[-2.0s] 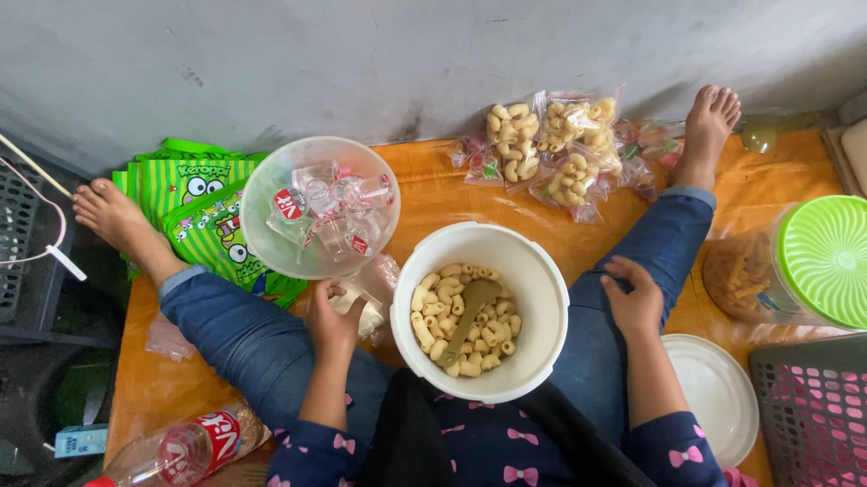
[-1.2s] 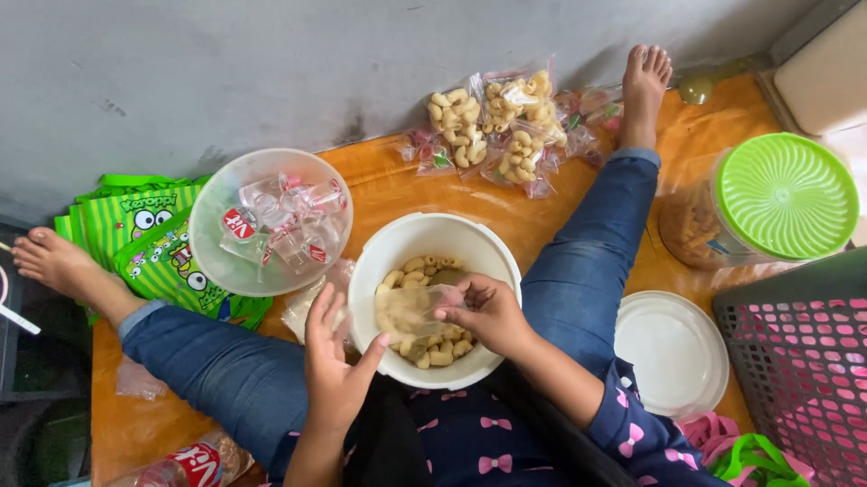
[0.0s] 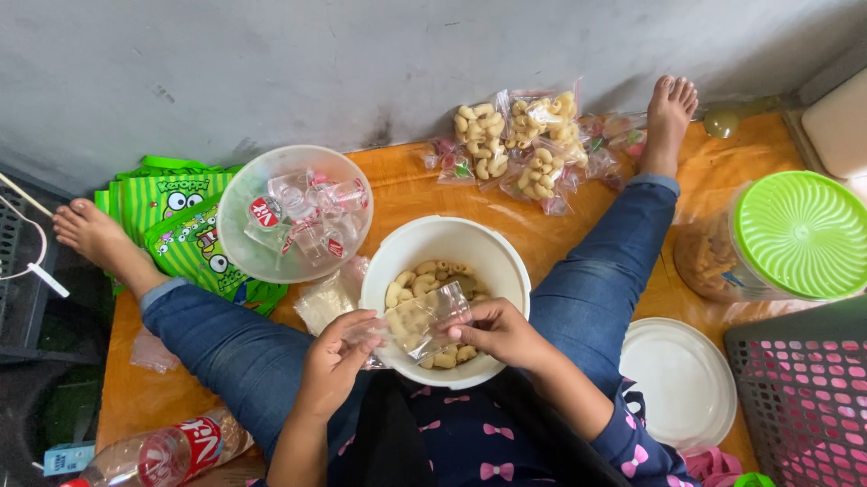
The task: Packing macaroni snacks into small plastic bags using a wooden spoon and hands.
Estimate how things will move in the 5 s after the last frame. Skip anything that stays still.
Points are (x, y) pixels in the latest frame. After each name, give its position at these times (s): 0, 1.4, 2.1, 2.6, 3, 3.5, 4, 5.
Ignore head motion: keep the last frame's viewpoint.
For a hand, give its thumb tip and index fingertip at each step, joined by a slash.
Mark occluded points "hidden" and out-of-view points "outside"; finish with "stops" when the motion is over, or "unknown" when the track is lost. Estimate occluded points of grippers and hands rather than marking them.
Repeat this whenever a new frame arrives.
olive-brown spoon: (461, 287) (453, 299) (457, 288) (461, 278) (520, 285) (535, 266) (473, 259) (502, 298)
small clear plastic bag: (425, 321) (377, 301) (400, 302) (400, 297) (398, 294) (407, 296) stops
left hand: (376, 339)/(376, 317) (402, 325)/(378, 257) (424, 319)/(400, 266) (426, 318)/(395, 256) (420, 309)/(388, 249) (438, 321)/(407, 255) (432, 317)/(397, 252) (432, 317)/(404, 254)
right hand: (449, 335)/(436, 328) (449, 355)/(434, 352) (428, 301)/(428, 299) (451, 284)/(448, 293) (593, 258)/(568, 271) (635, 270)/(599, 278) (480, 281)/(480, 277) (543, 263)/(530, 281)

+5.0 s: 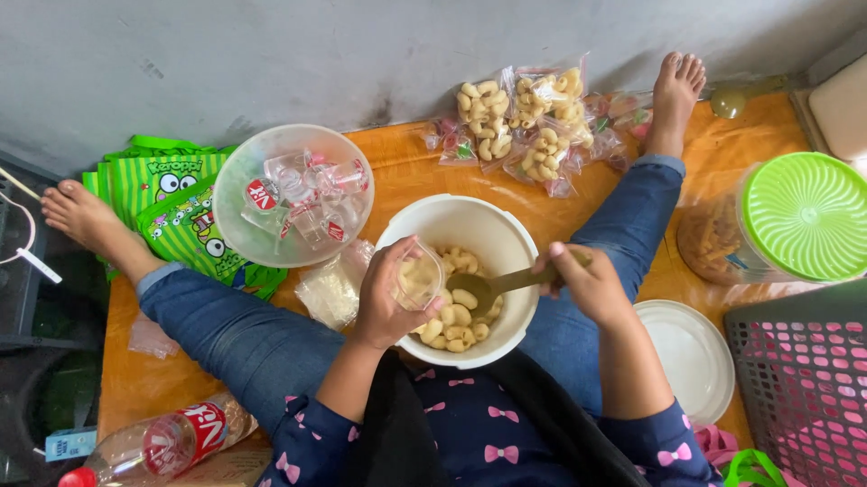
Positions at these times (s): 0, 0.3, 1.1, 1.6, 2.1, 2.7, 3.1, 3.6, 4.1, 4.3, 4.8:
olive-brown spoon: (512, 281) (534, 277) (477, 302) (528, 270) (533, 237) hidden hidden hidden hidden hidden (514, 274)
small clear plastic bag: (416, 280) (415, 280) (404, 275) (407, 276) (411, 275) (404, 260) (404, 258) (410, 239) (389, 271) (396, 277) (398, 268)
left hand: (442, 302)/(413, 238) (444, 308)/(411, 236) (430, 291)/(401, 240) (434, 297)/(401, 232) (442, 298)/(408, 235) (430, 275)/(395, 221) (427, 273)/(398, 223) (431, 249)/(398, 212) (418, 278)/(374, 238) (423, 289)/(382, 243) (426, 283)/(386, 230)
right hand: (554, 246)/(540, 265) (611, 244)/(582, 263) (474, 291)/(474, 298) (594, 247)/(573, 263) (629, 237)/(589, 252) (450, 260)/(454, 263) (441, 268)/(465, 278) (445, 228)/(457, 227) (428, 261)/(447, 264) (430, 274)/(452, 280) (540, 236)/(529, 254)

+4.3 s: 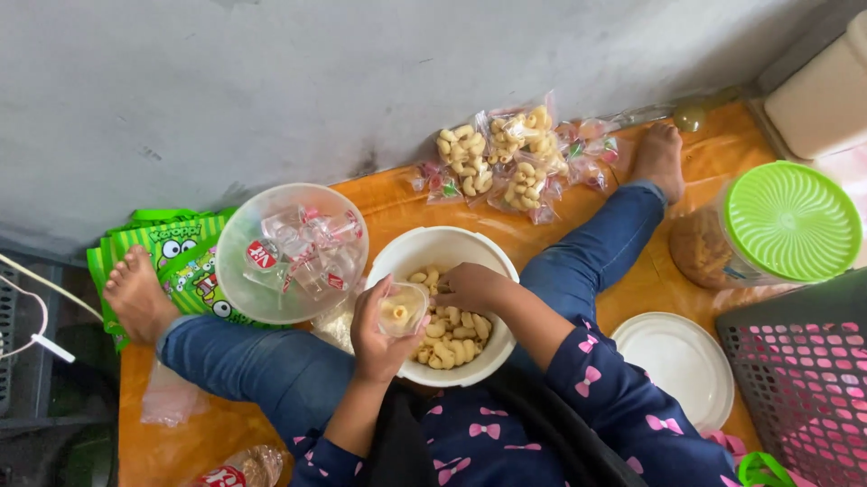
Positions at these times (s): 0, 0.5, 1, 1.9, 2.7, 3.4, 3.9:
olive-brown spoon: hidden (516, 303) (530, 306) (450, 274) (514, 329) (504, 318) (448, 290)
left hand: (428, 321)/(387, 277) (431, 316)/(391, 265) (436, 319)/(402, 267) (413, 301)/(401, 271) (426, 318)/(399, 271) (438, 317)/(404, 269) (416, 303)/(413, 276)
right hand: (433, 299)/(454, 303) (542, 267)/(531, 282) (584, 265)/(563, 283) (457, 296)/(456, 290) (551, 292)/(541, 309) (553, 341)/(530, 334) (453, 307)/(452, 299)

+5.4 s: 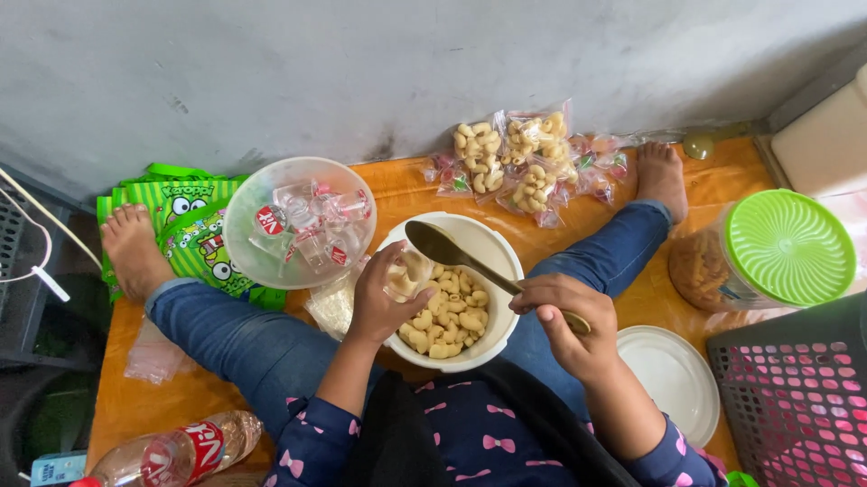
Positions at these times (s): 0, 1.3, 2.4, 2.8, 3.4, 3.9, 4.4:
olive-brown spoon: (490, 275) (513, 295) (469, 255) (457, 294) (526, 302) (525, 286) (532, 268)
left hand: (435, 293)/(404, 243) (422, 283)/(394, 240) (407, 270)/(405, 246) (398, 266)/(395, 239) (423, 281)/(399, 244) (428, 292)/(404, 245) (433, 297)/(404, 242)
right hand: (540, 305)/(512, 305) (568, 261)/(546, 282) (474, 270)/(473, 265) (449, 296)/(467, 305) (583, 272)/(556, 290) (592, 260)/(564, 276) (608, 257)/(572, 268)

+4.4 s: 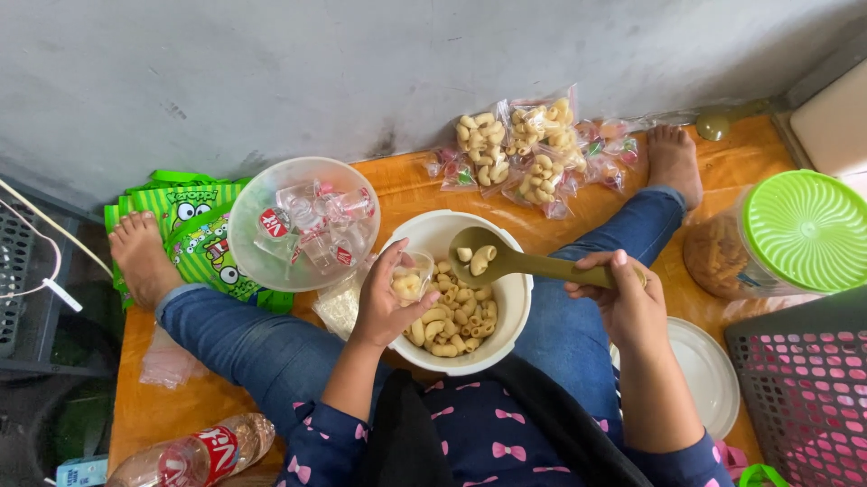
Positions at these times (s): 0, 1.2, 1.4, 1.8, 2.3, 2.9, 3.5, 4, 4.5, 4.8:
olive-brown spoon: (539, 265) (496, 305) (490, 310) (525, 297) (530, 281) (541, 277) (499, 256) (462, 292) (495, 311) (519, 297)
left hand: (438, 298)/(406, 243) (426, 280)/(418, 266) (429, 286)/(408, 256) (432, 290)/(402, 246) (433, 295)/(404, 247) (436, 298)/(409, 249) (434, 297)/(405, 252) (428, 281)/(424, 270) (428, 289)/(396, 248) (428, 288)/(394, 247)
right hand: (618, 252)/(581, 264) (461, 293)/(477, 303) (488, 289)/(488, 302) (578, 263)/(558, 283) (600, 252)/(572, 270) (609, 246)/(582, 266) (552, 292)/(526, 285) (456, 296)/(467, 300) (515, 281)/(508, 296) (579, 265)/(559, 283)

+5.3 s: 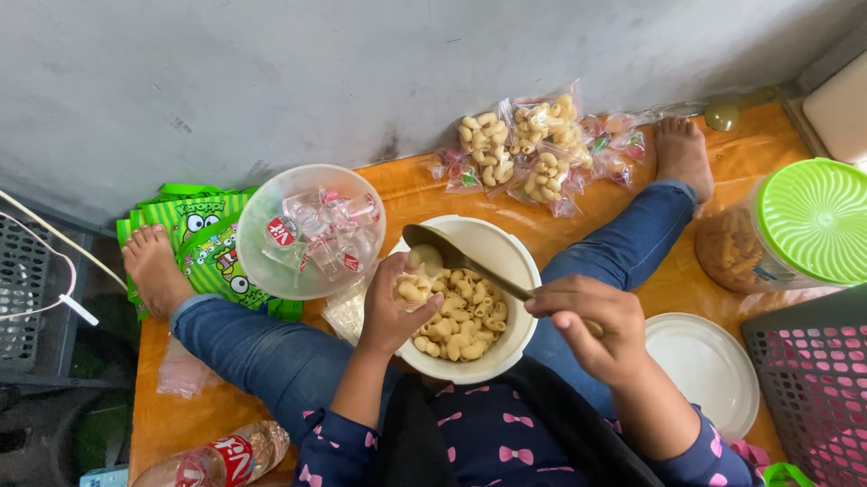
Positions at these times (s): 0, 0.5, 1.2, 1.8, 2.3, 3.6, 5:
olive-brown spoon: (494, 277) (477, 261) (506, 319) (538, 288) (486, 305) (507, 264) (526, 294)
left hand: (439, 301)/(407, 258) (426, 279)/(429, 272) (430, 290)/(401, 256) (432, 292)/(405, 253) (422, 280)/(412, 261) (435, 294)/(406, 256) (436, 294)/(416, 255)
right hand: (552, 314)/(525, 311) (476, 283)/(482, 278) (521, 286)/(519, 303) (599, 254)/(576, 273) (494, 306)/(496, 302) (554, 296)/(544, 293) (593, 256)/(570, 270)

